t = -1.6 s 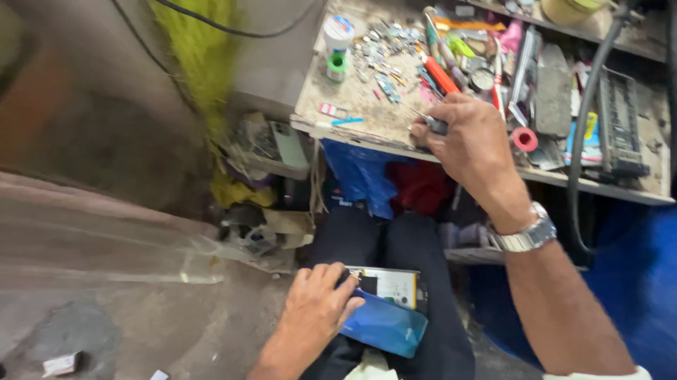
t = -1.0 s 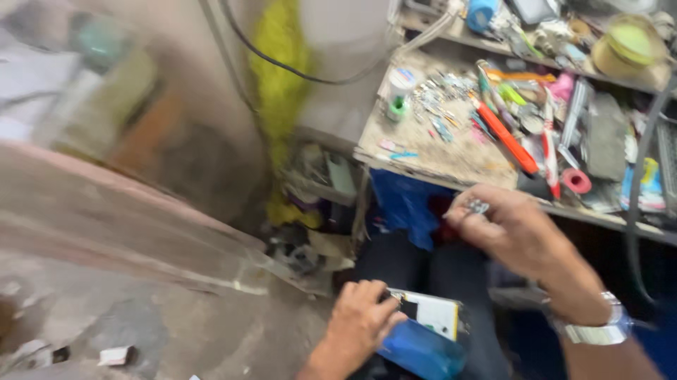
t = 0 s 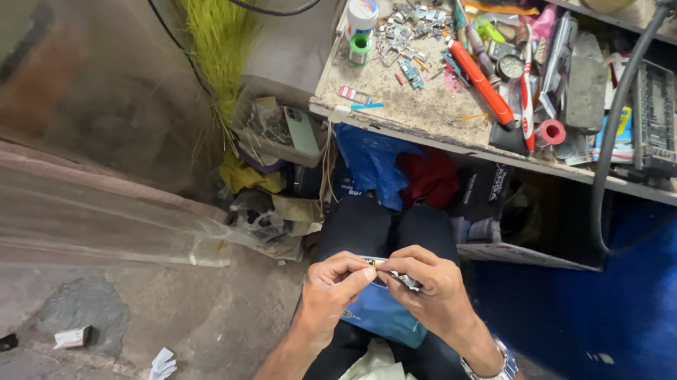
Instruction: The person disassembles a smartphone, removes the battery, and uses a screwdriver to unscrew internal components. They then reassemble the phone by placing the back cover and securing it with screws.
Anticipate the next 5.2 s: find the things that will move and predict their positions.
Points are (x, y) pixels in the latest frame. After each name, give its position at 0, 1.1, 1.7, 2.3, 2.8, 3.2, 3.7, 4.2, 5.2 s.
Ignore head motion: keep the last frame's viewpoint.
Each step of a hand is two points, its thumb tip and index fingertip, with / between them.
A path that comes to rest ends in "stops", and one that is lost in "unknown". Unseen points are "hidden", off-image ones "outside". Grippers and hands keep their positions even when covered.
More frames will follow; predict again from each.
grey precision screwdriver: (406, 281) (382, 262) (387, 258) (384, 253) (425, 210) (425, 241) (462, 185) (416, 91) (418, 266)
smartphone body: (377, 266) (365, 264) (369, 265) (369, 265) (392, 279) (394, 278) (396, 281) (393, 278) (391, 276)
left hand: (369, 274)/(376, 272) (365, 289)/(359, 266) (370, 288)/(362, 266) (369, 287)/(365, 262) (368, 287)/(366, 263) (372, 288)/(368, 263) (369, 290)/(366, 267) (369, 289)/(364, 265) (362, 280)/(360, 261)
right hand: (382, 277)/(383, 262) (376, 268)/(377, 258) (385, 266)/(374, 253) (373, 260)/(384, 258) (418, 229)/(415, 205) (415, 248)/(417, 230) (454, 194)/(462, 174) (404, 92)/(408, 78) (427, 271)/(422, 260)

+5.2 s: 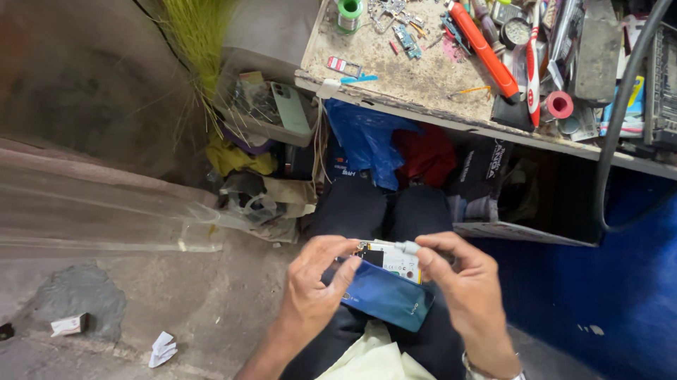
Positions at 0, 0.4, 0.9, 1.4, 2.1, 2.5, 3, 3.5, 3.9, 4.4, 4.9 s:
grey precision screwdriver: (413, 248) (413, 263) (419, 267) (418, 272) (416, 250) (402, 245) (397, 243) hidden hidden hidden hidden
smartphone body: (385, 259) (387, 257) (387, 257) (387, 257) (384, 259) (378, 257) (374, 255) stops
left hand: (355, 262)/(353, 244) (363, 262)/(371, 251) (362, 263)/(371, 256) (366, 265)/(372, 262) (376, 277)/(366, 248) (373, 279)/(361, 252) stops
right hand: (422, 253)/(417, 241) (414, 268)/(410, 255) (414, 275)/(412, 260) (415, 278)/(413, 266) (408, 258)/(409, 246) (390, 249)/(387, 238) (386, 249)/(382, 239) (371, 246)/(375, 233) (365, 244)/(368, 221) (362, 240)/(366, 222) (367, 240)/(359, 215)

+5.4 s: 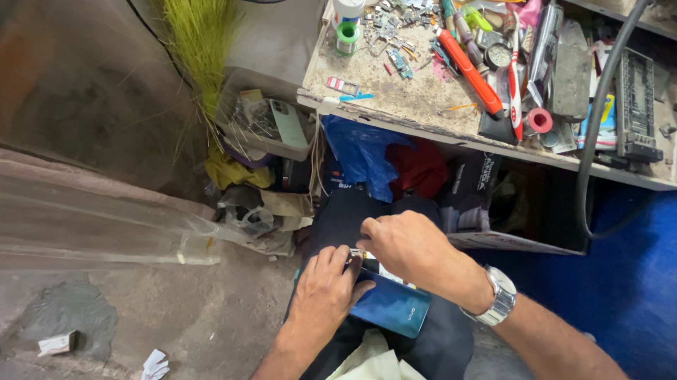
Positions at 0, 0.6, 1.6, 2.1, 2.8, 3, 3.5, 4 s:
smartphone body: (374, 266) (388, 267) (387, 268) (335, 283) (331, 285) (331, 285) (336, 292) (342, 290)
blue phone back cover: (383, 302) (382, 298) (362, 268) (298, 261) (292, 275) (294, 269) (342, 262) (343, 260)
left hand: (370, 287)/(357, 260) (358, 306)/(346, 255) (350, 292)/(332, 254) (255, 286)/(332, 226) (258, 306)/(335, 242) (302, 312)/(337, 241) (303, 283)/(321, 242) (320, 292)/(327, 251)
right hand: (361, 252)/(368, 235) (435, 127)/(450, 124) (377, 285)/(387, 269) (329, 317)/(345, 291) (322, 326)/(336, 287) (322, 323)/(336, 281) (356, 351)/(386, 264) (377, 322)/(392, 262)

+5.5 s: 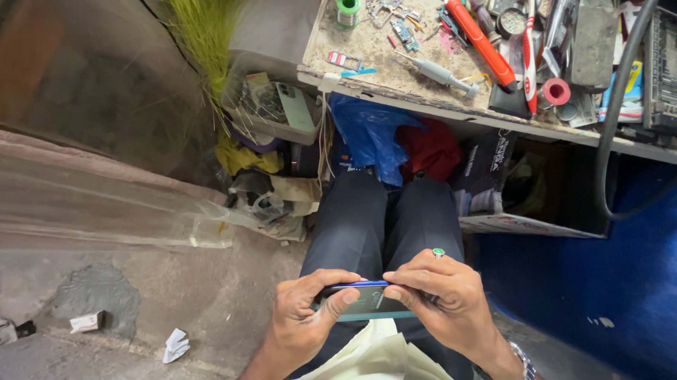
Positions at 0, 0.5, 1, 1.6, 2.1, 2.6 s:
smartphone body: (364, 301) (369, 301) (377, 292) (372, 290) (367, 289) (379, 281)
blue phone back cover: (364, 284) (369, 285) (375, 274) (371, 266) (369, 266) (378, 268)
left hand: (356, 294)/(356, 281) (352, 297)/(354, 281) (350, 293)/(346, 274) (356, 289)/(353, 266) (363, 291)/(357, 259) (365, 293)/(359, 270)
right hand: (386, 294)/(387, 276) (387, 307)/(390, 267) (412, 295)/(411, 275) (391, 270)/(389, 251) (376, 279)/(376, 257) (399, 263)/(395, 247)

